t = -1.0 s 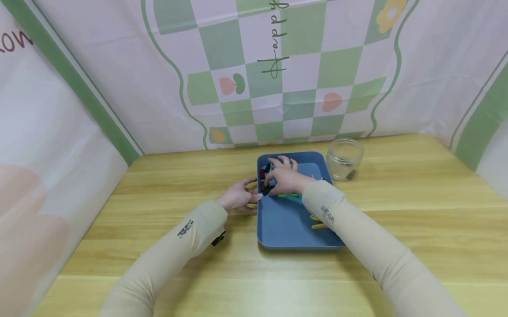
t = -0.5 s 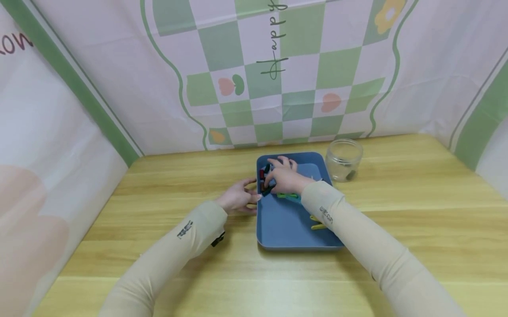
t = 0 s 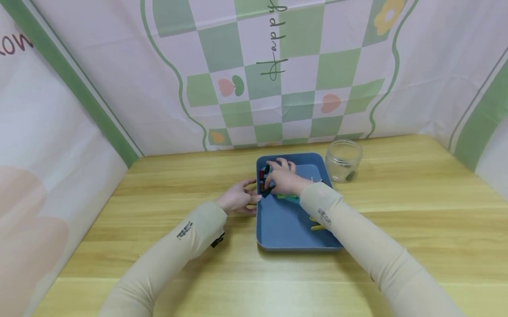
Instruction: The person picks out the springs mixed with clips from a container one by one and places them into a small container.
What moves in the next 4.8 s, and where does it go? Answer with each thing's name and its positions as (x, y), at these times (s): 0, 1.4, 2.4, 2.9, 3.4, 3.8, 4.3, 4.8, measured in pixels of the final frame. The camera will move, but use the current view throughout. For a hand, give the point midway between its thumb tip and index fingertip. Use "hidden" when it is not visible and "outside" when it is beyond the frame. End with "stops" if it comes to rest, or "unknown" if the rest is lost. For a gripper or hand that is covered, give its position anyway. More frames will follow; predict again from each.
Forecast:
dark green spring: (267, 192) (269, 187) (271, 180) (272, 178) (276, 176) (280, 175) (284, 175) (291, 175)
right hand: (279, 191) (279, 188) (283, 181) (285, 180) unknown

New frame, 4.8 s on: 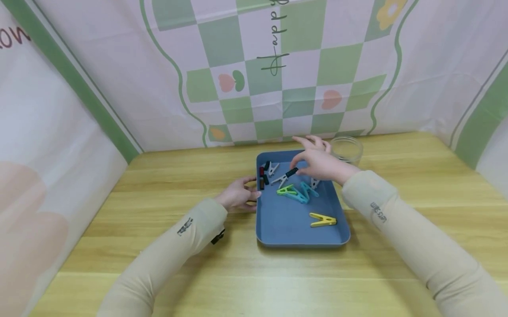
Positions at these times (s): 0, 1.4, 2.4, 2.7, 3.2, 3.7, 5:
dark green spring: (291, 172) (315, 160) (330, 155) (336, 150) (343, 147) (344, 146) hidden
right hand: (305, 173) (328, 162) (343, 157) (350, 152) (357, 148) (358, 148) (351, 143)

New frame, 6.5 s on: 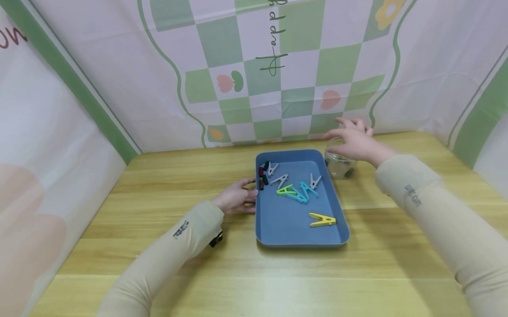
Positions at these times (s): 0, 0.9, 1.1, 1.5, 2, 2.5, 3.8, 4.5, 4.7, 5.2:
right hand: (335, 145) (302, 157) (291, 163) (275, 171) (274, 173) (279, 178) (276, 180) unknown

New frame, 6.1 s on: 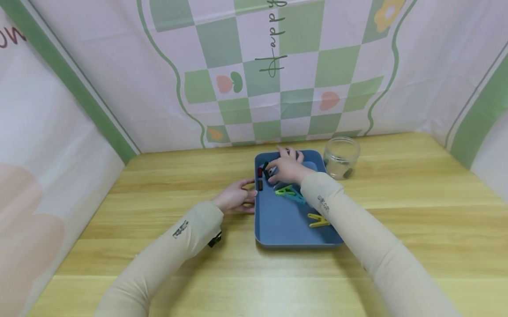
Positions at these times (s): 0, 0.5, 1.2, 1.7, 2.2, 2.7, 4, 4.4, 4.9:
black spring: (267, 176) (268, 173) (266, 167) (266, 167) (271, 168) (280, 166) (319, 148) (328, 146) (336, 144)
right hand: (278, 175) (279, 173) (278, 169) (277, 169) (283, 169) (292, 166) (330, 150) (340, 146) (348, 144)

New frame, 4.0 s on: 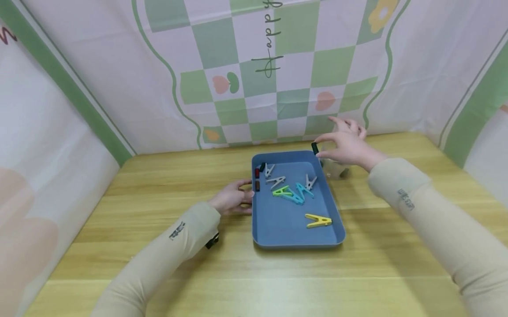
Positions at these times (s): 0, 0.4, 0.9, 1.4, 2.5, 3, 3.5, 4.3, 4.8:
black spring: (315, 148) (324, 145) (332, 144) (335, 144) (333, 144) hidden hidden hidden hidden
right hand: (327, 149) (336, 146) (344, 144) (348, 145) (345, 145) (345, 144) (345, 144) (341, 140) (331, 142)

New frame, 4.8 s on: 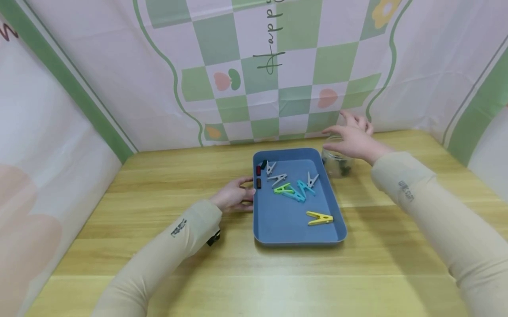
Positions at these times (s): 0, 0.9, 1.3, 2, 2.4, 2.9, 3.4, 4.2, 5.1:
right hand: (334, 140) (289, 161) (271, 168) (270, 180) stops

